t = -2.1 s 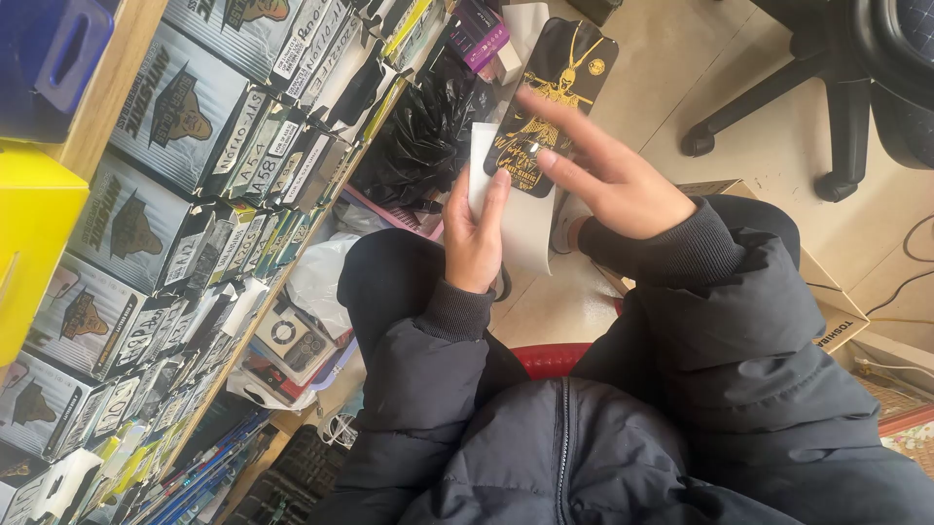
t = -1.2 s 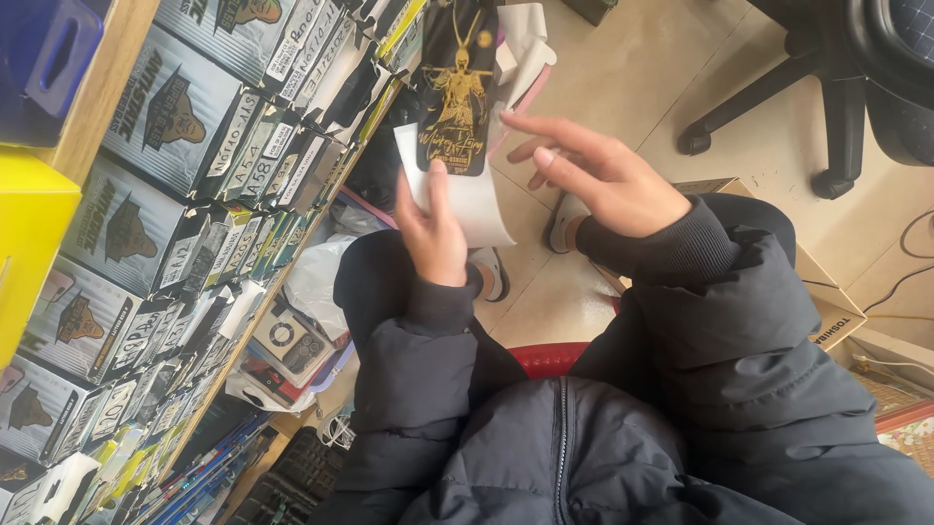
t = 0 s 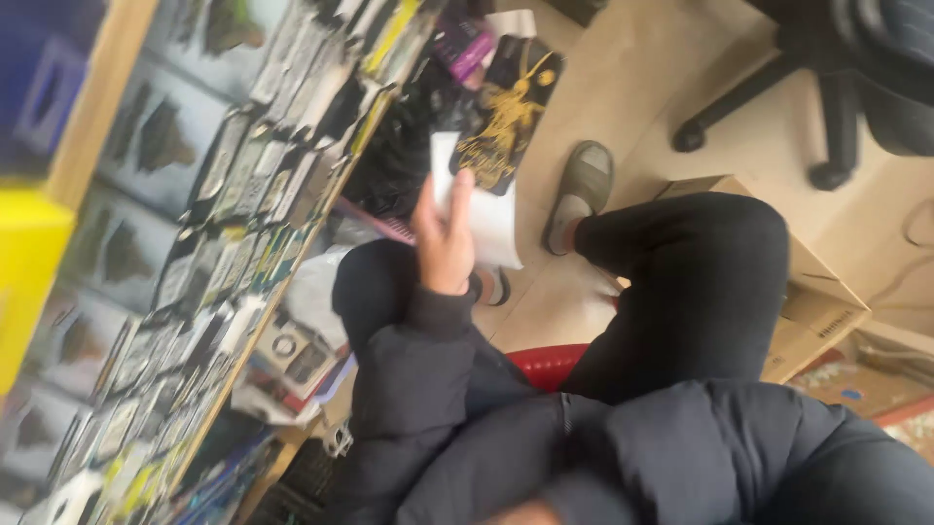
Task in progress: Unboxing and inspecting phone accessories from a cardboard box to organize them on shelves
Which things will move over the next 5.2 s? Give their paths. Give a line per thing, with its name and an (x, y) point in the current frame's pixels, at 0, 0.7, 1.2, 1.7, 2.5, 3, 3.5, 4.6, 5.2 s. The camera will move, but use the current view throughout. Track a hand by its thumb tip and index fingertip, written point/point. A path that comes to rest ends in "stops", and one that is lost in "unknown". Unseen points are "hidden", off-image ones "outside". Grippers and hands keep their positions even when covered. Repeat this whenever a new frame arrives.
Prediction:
black and gold screen protector: (508, 114) (508, 116) (516, 118) (515, 116) (524, 121) (536, 126) (522, 123) (585, 84) (548, 105)
white paper sleeve: (486, 216) (487, 216) (491, 214) (490, 217) (496, 219) (503, 223) (495, 218) (536, 228) (520, 230)
left hand: (464, 175)/(456, 151) (465, 177)/(466, 155) (469, 177)/(477, 163) (467, 178)/(461, 150) (483, 171)/(486, 158) (484, 180)/(491, 159) (472, 178)/(476, 152) (526, 202)/(529, 217) (498, 187)/(485, 226)
right hand: (459, 403)/(395, 361) (564, 109)/(542, 85) (532, 142)/(526, 85) (507, 186)/(479, 144) (535, 135)/(522, 80) (540, 139)/(526, 87) (522, 166)/(493, 123) (595, 87)/(593, 56) (553, 122)/(546, 94)

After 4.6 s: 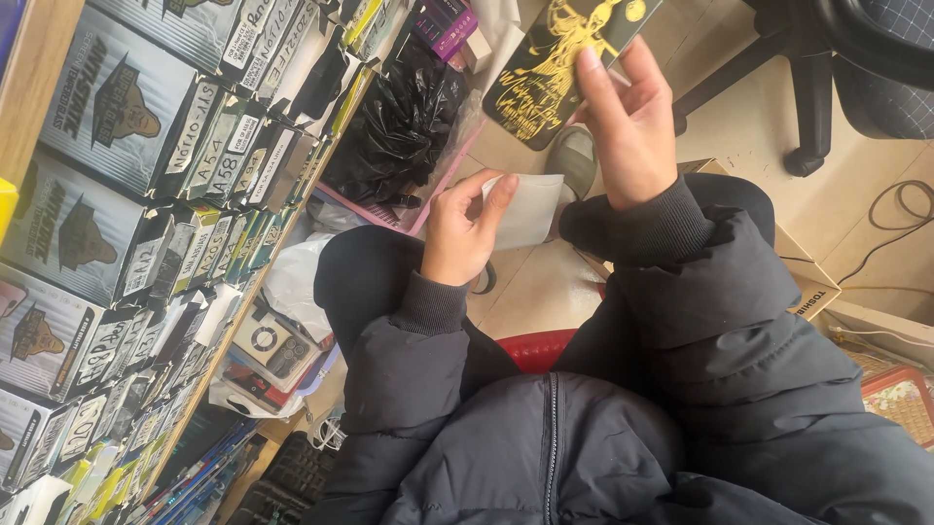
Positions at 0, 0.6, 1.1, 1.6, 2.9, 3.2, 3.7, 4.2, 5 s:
black and gold screen protector: (569, 55) (532, 78) (537, 85) (539, 88) (524, 106) (519, 117) hidden hidden hidden
white paper sleeve: (522, 209) (506, 211) (497, 222) (494, 228) (499, 216) (498, 214) (509, 191) (586, 251) (706, 271)
left hand: (511, 181)/(514, 198) (482, 167)/(470, 208) (475, 162)/(474, 200) (468, 162)/(476, 190) (486, 168)/(481, 146) (486, 167)/(480, 147) (488, 168)/(490, 156) (578, 244)/(575, 243) (561, 222)/(563, 220)
right hand: (580, 59)/(576, 26) (538, 96)/(530, 68) (539, 110)/(525, 93) (541, 105)/(528, 78) (528, 122)/(516, 92) (530, 123)/(540, 52) (529, 141)/(523, 109) (621, 224)/(614, 210) (737, 285)/(746, 283)

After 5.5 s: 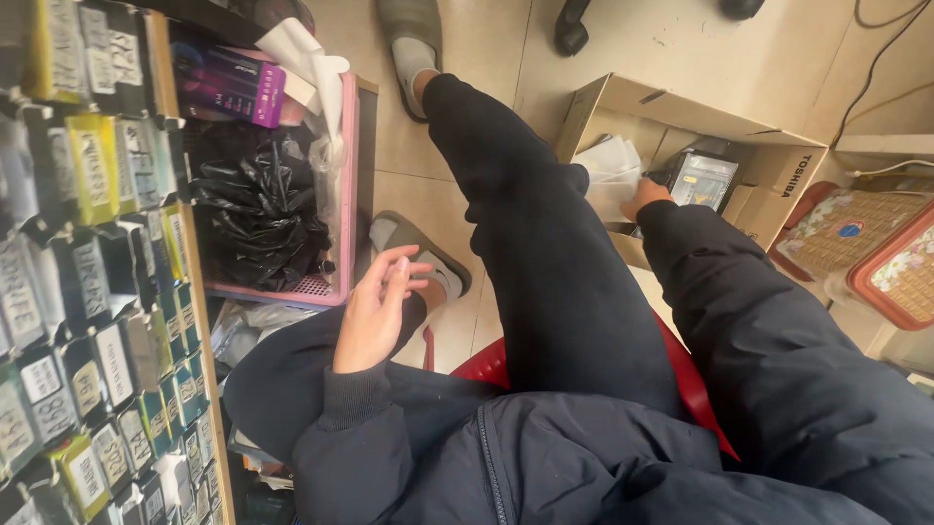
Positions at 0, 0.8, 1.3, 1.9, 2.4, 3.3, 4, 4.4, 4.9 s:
stack of white-sleeved screen protectors: (606, 160) (606, 160) (606, 160) (602, 162) (621, 152) (222, 390) (136, 501) (203, 413) (263, 359)
left hand: (401, 261)/(419, 250) (409, 244)/(426, 235) (408, 245)/(426, 235) (412, 249)/(432, 234) (412, 275)/(434, 256) (460, 327)/(318, 238) (346, 333)/(290, 322) (325, 312)/(224, 283) (241, 329)/(239, 293)
right hand: (625, 208)/(638, 190) (597, 200)/(599, 159) (605, 214)/(604, 167) (602, 199)/(604, 191) (638, 170)/(651, 133) (368, 257)/(344, 255) (359, 316)/(338, 336) (373, 270)/(343, 282) (632, 102)/(614, 115)

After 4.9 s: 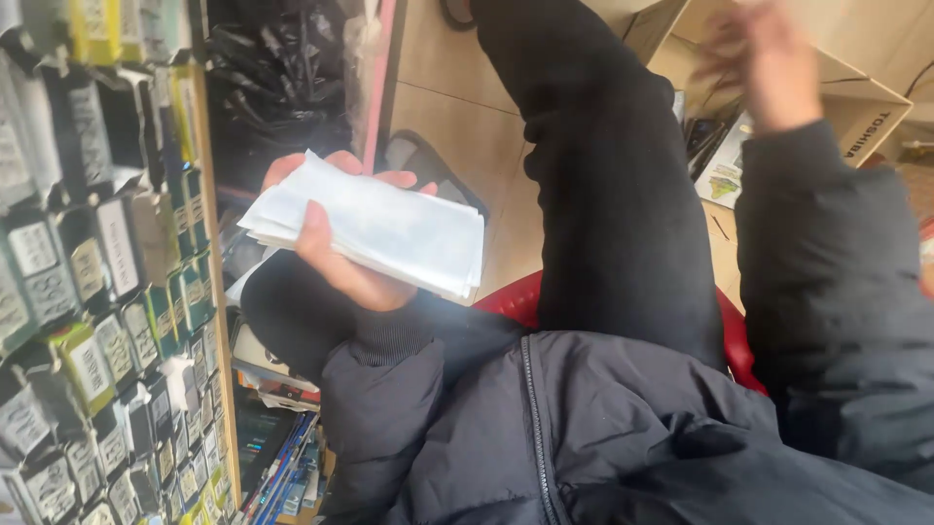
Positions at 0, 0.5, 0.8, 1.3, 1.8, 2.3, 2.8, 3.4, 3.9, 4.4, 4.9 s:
stack of white-sleeved screen protectors: (372, 227) (411, 188) (409, 186) (397, 214) (353, 238) (265, 275) (242, 275) (246, 262) hidden hidden hidden
silver and black screen protector box: hidden hidden hidden (730, 90) (469, 95) (399, 189) (413, 194) (410, 208) (380, 185) (365, 179) (371, 176)
left hand: (315, 205)/(304, 167) (366, 144)/(369, 122) (367, 136)/(372, 115) (341, 176)/(352, 141) (279, 235)/(274, 178) (184, 298)/(152, 249) (166, 297)/(116, 266) (195, 274)/(141, 230) (248, 225)/(193, 152) (293, 206)/(259, 142) (311, 203)/(278, 141)
right hand: (749, 9)/(718, 26) (647, 118)/(662, 102) (659, 124)/(670, 104) (693, 97)/(739, 49) (481, 21)/(486, 37) (432, 243)/(360, 172) (454, 247)/(373, 168) (443, 257)/(362, 174) (414, 238)/(335, 133) (410, 233)/(339, 120) (415, 233)/(337, 119)

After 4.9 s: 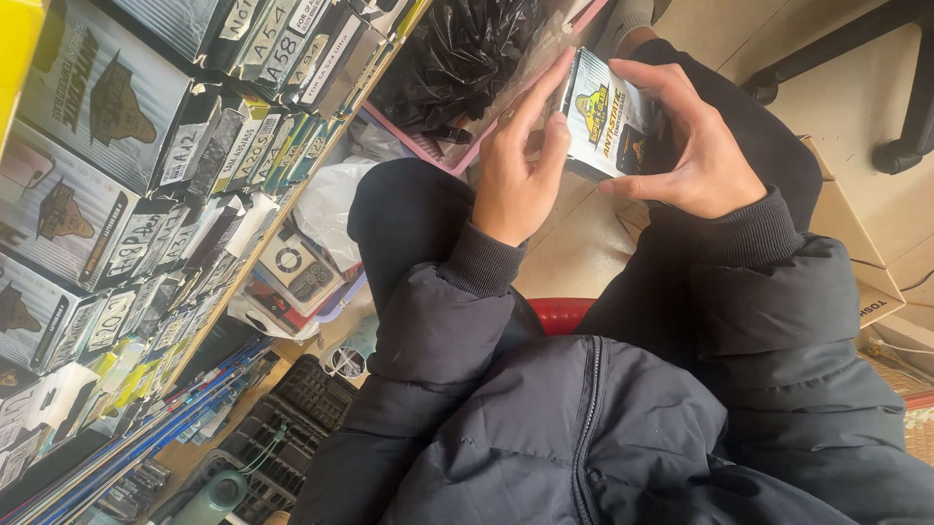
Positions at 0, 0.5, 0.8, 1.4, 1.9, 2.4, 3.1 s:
silver and black screen protector box: (616, 122) (615, 121) (630, 99) outside (845, 286) (847, 216) (661, 292)
left hand: (555, 118)/(571, 55) (567, 108)/(578, 49) (519, 96)/(549, 54) (550, 95)/(572, 61) (566, 107)/(580, 81) (635, 186)/(670, 159) (608, 373)/(603, 311)
right hand: (605, 189)/(612, 67) (604, 191)/(616, 67) (614, 171)/(650, 40) (930, 253)/outside (803, 308)/(878, 262) (809, 266)/(802, 207) (678, 294)/(656, 244)

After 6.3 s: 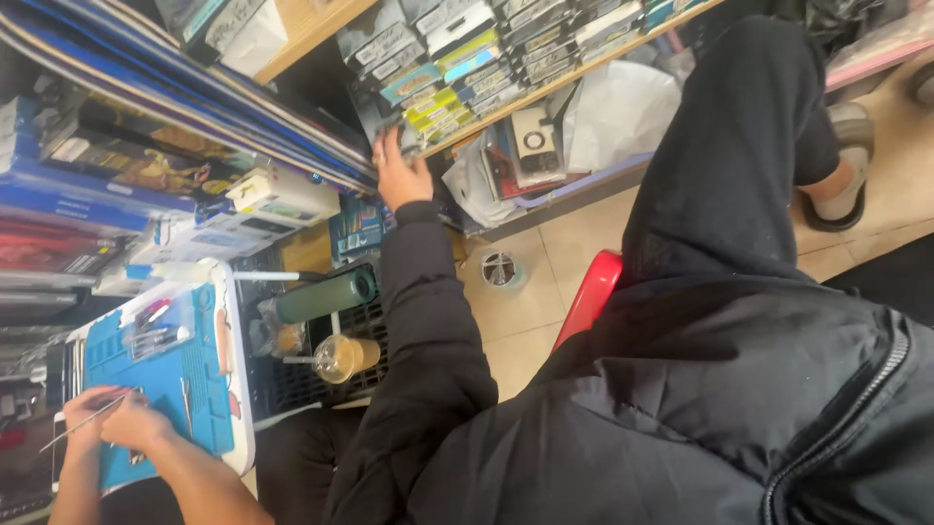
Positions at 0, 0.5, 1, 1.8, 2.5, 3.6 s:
silver and black screen protector box: (400, 140) (411, 150) (571, 114) outside outside outside
left hand: (419, 161)/(401, 127) (398, 188)/(392, 170) (502, 168)/(516, 136) outside (879, 144)/(848, 175) (911, 149)/(883, 131)

